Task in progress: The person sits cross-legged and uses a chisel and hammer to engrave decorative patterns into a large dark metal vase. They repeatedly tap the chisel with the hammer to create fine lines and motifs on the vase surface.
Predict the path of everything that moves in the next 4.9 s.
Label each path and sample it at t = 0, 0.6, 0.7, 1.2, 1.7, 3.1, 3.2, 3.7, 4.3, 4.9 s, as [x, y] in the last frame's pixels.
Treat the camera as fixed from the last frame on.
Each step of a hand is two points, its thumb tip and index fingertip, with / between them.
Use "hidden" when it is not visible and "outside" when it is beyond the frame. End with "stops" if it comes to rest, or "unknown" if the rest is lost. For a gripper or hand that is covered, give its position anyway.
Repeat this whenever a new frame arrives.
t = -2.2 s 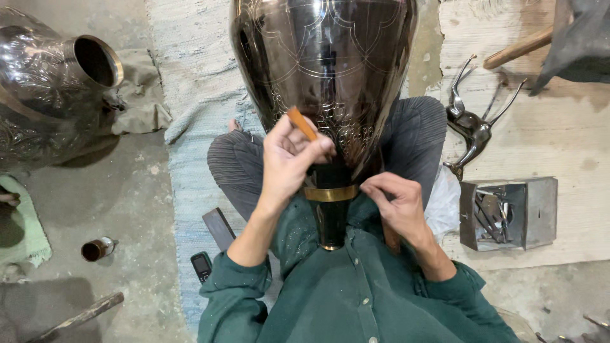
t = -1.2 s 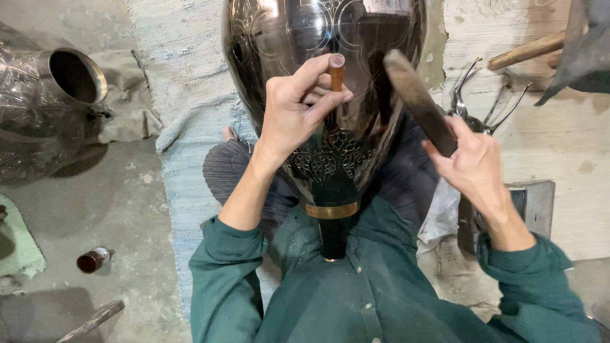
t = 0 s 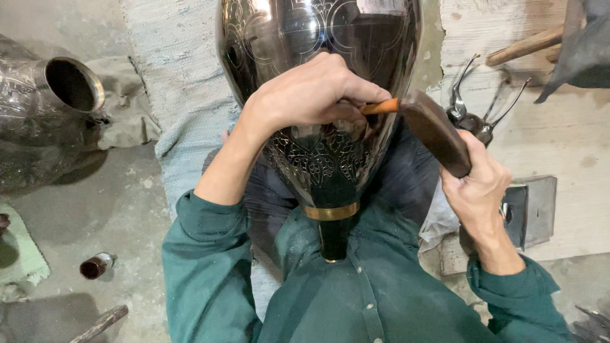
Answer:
orange-handled chisel: [377, 108] [378, 101] [382, 105] [369, 88] [322, 85] [325, 85] [329, 86] [360, 91] [378, 100] [382, 114]
flat wooden hammer stick: [448, 151] [491, 142] [458, 144] [531, 87] [431, 40] [455, 50] [510, 48] [466, 107] [436, 165] [441, 155]
left hand: [363, 118]/[390, 96] [363, 115]/[392, 90] [363, 119]/[392, 96] [362, 106]/[379, 75] [337, 93]/[320, 70] [338, 95]/[325, 63] [338, 98]/[329, 66] [359, 111]/[372, 68] [367, 119]/[399, 91] [362, 125]/[395, 105]
right hand: [447, 151]/[464, 132] [438, 152]/[455, 136] [448, 145]/[468, 129] [469, 111]/[495, 78] [489, 61]/[457, 21] [484, 72]/[477, 35] [483, 71]/[484, 18] [481, 123]/[490, 88] [422, 166]/[439, 141] [434, 154]/[451, 136]

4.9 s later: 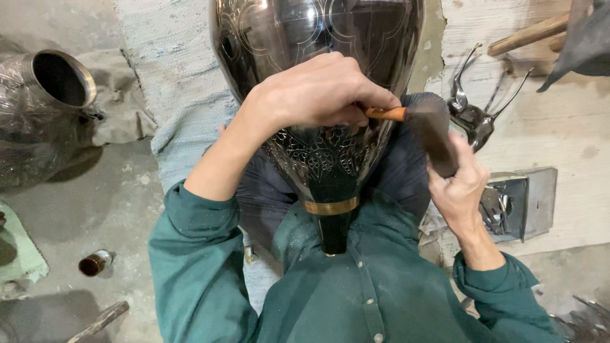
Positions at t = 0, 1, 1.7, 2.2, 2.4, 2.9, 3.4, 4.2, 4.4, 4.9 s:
orange-handled chisel: [383, 113] [322, 80] [333, 78] [359, 94] [381, 109] [343, 92] [358, 99] [367, 119] [265, 70] [297, 85]
flat wooden hammer stick: [441, 154] [455, 48] [464, 69] [520, 90] [490, 125] [455, 69] [493, 102] [475, 145] [484, 121] [440, 78]
left hand: [362, 124]/[396, 104] [337, 92]/[323, 60] [344, 92]/[336, 55] [356, 112]/[373, 79] [363, 121]/[392, 94] [348, 109]/[348, 74] [358, 120]/[369, 86] [358, 132]/[376, 110] [308, 87]/[294, 64] [313, 98]/[293, 64]
right hand: [434, 153]/[452, 135] [490, 80]/[474, 36] [504, 80]/[487, 47] [462, 118]/[484, 96] [464, 136]/[475, 109] [489, 87]/[473, 47] [479, 131]/[479, 86] [457, 156]/[467, 121] [459, 149]/[476, 106] [452, 103]/[449, 50]

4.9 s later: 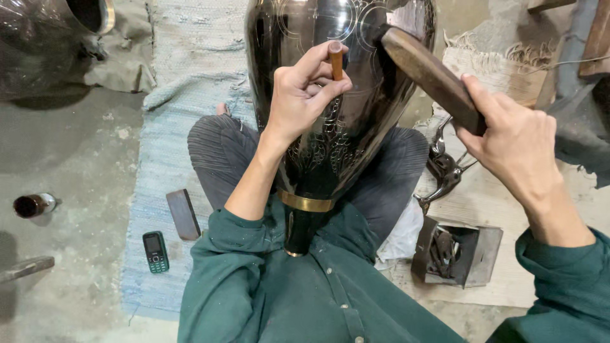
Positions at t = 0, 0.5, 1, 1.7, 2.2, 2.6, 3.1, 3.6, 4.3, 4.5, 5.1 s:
orange-handled chisel: [336, 64] [342, 62] [324, 77] [305, 86] [318, 69] [367, 63] [361, 47] [358, 74] [336, 82] [335, 82] [333, 87]
flat wooden hammer stick: [453, 97] [474, 40] [412, 46] [383, 41] [412, 39] [467, 72] [465, 100] [470, 78] [455, 80] [469, 57] [440, 61]
left hand: [346, 81]/[341, 43] [343, 80]/[342, 38] [335, 81]/[325, 61] [325, 84]/[302, 74] [336, 77]/[324, 52] [362, 84]/[374, 49] [362, 73]/[373, 27] [357, 93]/[362, 57] [343, 98]/[338, 62] [340, 97]/[338, 60] [336, 97]/[333, 71]
right hand: [455, 122]/[468, 75] [484, 69]/[483, 13] [464, 44]/outside [451, 45]/outside [482, 51]/[454, 9] [497, 106]/[497, 64] [467, 124]/[478, 91] [487, 112]/[502, 59] [479, 117]/[475, 60] [475, 98]/[482, 36] [483, 88]/[465, 23]

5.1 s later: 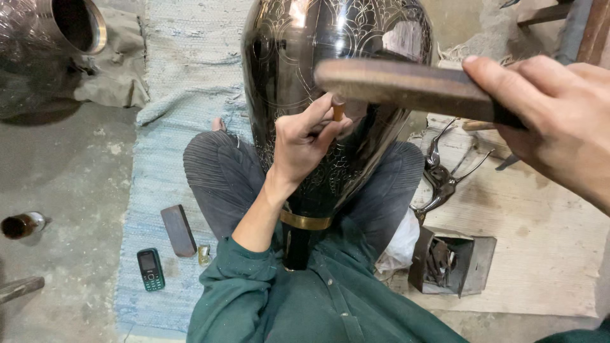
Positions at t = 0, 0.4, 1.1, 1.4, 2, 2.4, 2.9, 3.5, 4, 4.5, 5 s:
orange-handled chisel: [338, 111] [339, 112] [341, 114] [341, 115] [391, 128] [390, 120] [356, 98] [349, 101] [326, 118] [345, 117] [346, 114]
flat wooden hammer stick: [443, 91] [394, 103] [380, 109] [430, 105] [450, 169] [480, 163] [450, 131] [460, 97] [439, 102] [440, 108] [499, 91]
left hand: [341, 119]/[339, 95] [331, 126]/[314, 111] [331, 127]/[316, 115] [349, 121]/[344, 110] [375, 138]/[404, 117] [376, 130]/[405, 109] [360, 114]/[365, 77] [355, 114]/[355, 79] [341, 123]/[322, 103] [350, 124]/[350, 100] [350, 123]/[351, 98]
right hand: [484, 117]/[468, 59] [461, 98]/[413, 68] [460, 100]/[419, 70] [491, 134]/[468, 73] [447, 178]/[472, 159] [450, 176]/[469, 156] [458, 160]/[466, 119] [490, 130]/[492, 73] [479, 119]/[461, 78] [484, 126]/[468, 74] [484, 129]/[502, 78]

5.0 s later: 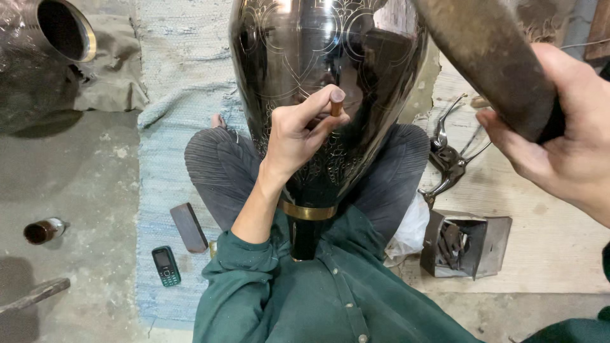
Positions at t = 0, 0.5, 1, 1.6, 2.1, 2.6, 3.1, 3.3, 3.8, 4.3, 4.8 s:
orange-handled chisel: [336, 107] [344, 106] [293, 106] [236, 106] [246, 113] [247, 116] [244, 112] [229, 130] [289, 124] [301, 124] [311, 125]
flat wooden hammer stick: [500, 71] [443, 94] [420, 103] [443, 168] [364, 212] [364, 212] [364, 212] [364, 212] [435, 164] [434, 121] [422, 102]
large dark metal vase with brass band: [323, 97] [323, 97] [323, 97] [323, 97] [323, 97] [333, 88] [334, 88] [318, 93] stops
left hand: [341, 116]/[340, 89] [347, 121]/[344, 103] [341, 116]/[334, 104] [260, 108]/[239, 101] [258, 117]/[246, 104] [259, 121]/[253, 112] [254, 116]/[247, 110] [248, 131]/[234, 125] [306, 127]/[287, 105] [313, 128]/[299, 109] [321, 132]/[312, 112]
right hand: [484, 116]/[501, 59] [487, 124]/[466, 72] [484, 115]/[451, 64] [425, 171]/[451, 144] [401, 147]/[416, 128] [440, 78]/[405, 60] [409, 123]/[419, 97] [356, 183]/[377, 161] [427, 202]/[422, 168] [430, 147]/[444, 128] [436, 126]/[439, 101]

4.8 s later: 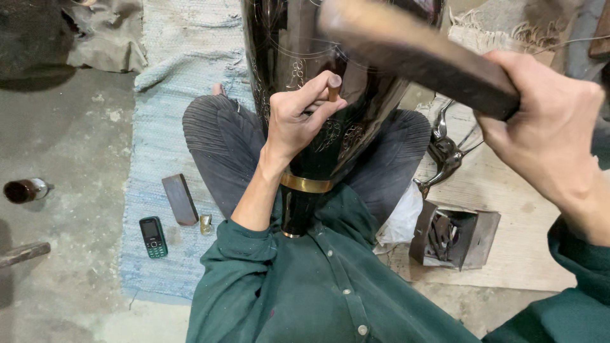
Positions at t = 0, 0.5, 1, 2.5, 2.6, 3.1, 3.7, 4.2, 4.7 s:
orange-handled chisel: [334, 91] [337, 92] [308, 97] [301, 107] [301, 108] [328, 90] [310, 121] [378, 99] [371, 92]
flat wooden hammer stick: [453, 71] [451, 78] [450, 76] [426, 58] [401, 68] [415, 62] [405, 92] [475, 127] [449, 126]
left hand: [342, 100]/[336, 77] [344, 106]/[341, 82] [323, 99]/[305, 79] [322, 101]/[301, 98] [324, 102]/[301, 101] [338, 97]/[331, 92] [329, 107]/[320, 104] [372, 113]/[388, 92] [373, 110]/[386, 81]
right hand: [471, 91]/[481, 62] [482, 104]/[486, 72] [488, 96]/[490, 64] [491, 56]/[493, 42] [474, 79]/[469, 45] [475, 88]/[474, 46] [485, 82]/[462, 68] [471, 147]/[486, 129] [474, 149]/[488, 132]

